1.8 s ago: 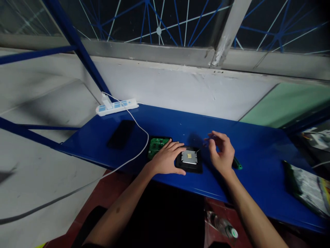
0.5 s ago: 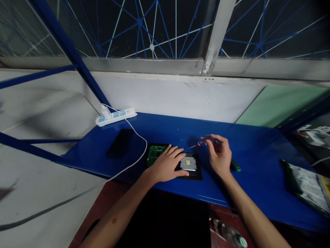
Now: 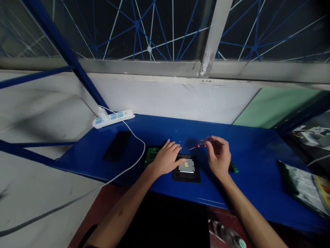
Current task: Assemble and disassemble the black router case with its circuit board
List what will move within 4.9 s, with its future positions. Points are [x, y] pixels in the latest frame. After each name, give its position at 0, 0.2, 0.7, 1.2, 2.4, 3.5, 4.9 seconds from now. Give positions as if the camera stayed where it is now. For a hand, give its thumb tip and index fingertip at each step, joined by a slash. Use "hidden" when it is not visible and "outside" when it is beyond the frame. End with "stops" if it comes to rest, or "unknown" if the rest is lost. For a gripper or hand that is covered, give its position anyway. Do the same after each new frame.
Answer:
small screwdriver with red and purple handle: [200, 145] [203, 152] [199, 155] [198, 155] [198, 155] [200, 161] [196, 162]
left hand: [186, 160]/[183, 149] [183, 162]/[180, 150] [187, 186]/[182, 156] [187, 187]/[183, 157] unknown
right hand: [207, 144]/[211, 138] [207, 145]/[209, 138] [200, 151]/[199, 144] [199, 153]/[199, 146] [199, 152]/[199, 146] [204, 160]/[204, 157] [203, 154]/[202, 153]

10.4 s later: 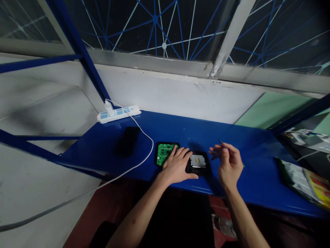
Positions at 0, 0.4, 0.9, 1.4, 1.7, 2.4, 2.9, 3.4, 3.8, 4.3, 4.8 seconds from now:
small screwdriver with red and purple handle: [216, 154] [216, 151] [218, 156] [217, 154] [217, 153] [216, 154] [215, 149] [208, 138] [210, 137] [213, 138] [202, 144]
left hand: [200, 178]/[193, 153] [200, 179]/[193, 153] [199, 179]/[193, 153] [199, 178]/[193, 153] [200, 178]/[193, 153] [199, 178]/[193, 153] [200, 178]/[193, 153] [200, 171]/[193, 152] [208, 160]/[201, 148] [197, 157]/[194, 147] [196, 176]/[191, 150]
right hand: [224, 149]/[222, 145] [228, 141]/[226, 138] [226, 148]/[224, 144] [225, 147]/[223, 143] [225, 146]/[223, 142] [225, 147]/[223, 143] [225, 140]/[222, 137] [215, 130]/[213, 127] [218, 129]/[216, 126] [220, 129]/[217, 124] [205, 140]/[208, 126]

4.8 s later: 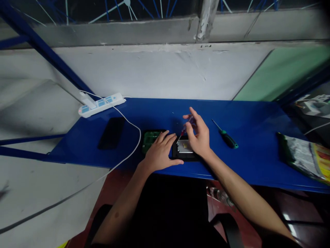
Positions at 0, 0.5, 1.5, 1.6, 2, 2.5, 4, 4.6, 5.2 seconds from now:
small screwdriver with red and purple handle: [184, 130] [181, 131] [178, 135] stops
right hand: [188, 124]/[190, 108] [181, 132]/[179, 120] [181, 132]/[179, 128] [178, 135]/[179, 130] [179, 134]/[176, 132] [179, 133]/[174, 129] [181, 132]/[173, 131] [182, 132]/[174, 132] [183, 136]/[178, 133]

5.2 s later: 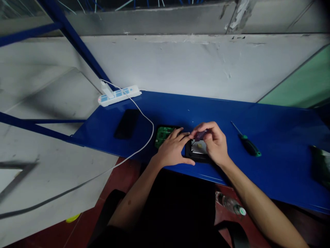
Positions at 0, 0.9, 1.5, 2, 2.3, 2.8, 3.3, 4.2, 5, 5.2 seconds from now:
small screwdriver with red and purple handle: [197, 136] [196, 135] [196, 135] [195, 135] [195, 134] [196, 133] [197, 132] [213, 125] [219, 123] [222, 120]
left hand: [195, 165]/[193, 136] [194, 164]/[193, 136] [194, 165]/[194, 136] [194, 165]/[194, 136] [194, 165]/[193, 137] [194, 165]/[193, 137] [194, 165]/[194, 137] [192, 147]/[191, 146] [192, 132]/[192, 133] [193, 126]/[193, 128]
right hand: [204, 135]/[197, 132] [205, 129]/[196, 128] [201, 134]/[199, 128] [199, 132]/[197, 127] [201, 129]/[199, 127] [203, 128]/[197, 124] [205, 125]/[200, 121] [226, 111]/[222, 110] [229, 109]/[226, 108] [225, 112]/[224, 110]

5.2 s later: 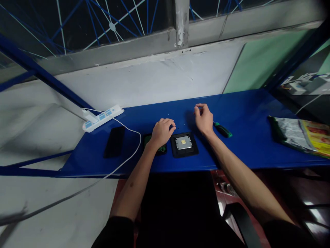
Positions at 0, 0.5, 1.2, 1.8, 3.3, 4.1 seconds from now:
small screwdriver with red and purple handle: [196, 116] [195, 116] [197, 124] stops
silver metal plate with yellow pad: [184, 143] [184, 143] [184, 143] [185, 142] [183, 148] [183, 149]
left hand: [174, 127]/[175, 129] [173, 138]/[172, 134] [183, 159]/[178, 136] [183, 159]/[178, 136] [180, 155]/[183, 141] [188, 160]/[184, 142]
right hand: [196, 108]/[196, 106] [195, 117]/[195, 115] [185, 152]/[184, 137] [185, 151]/[185, 136] [188, 158]/[186, 141] [183, 163]/[181, 141]

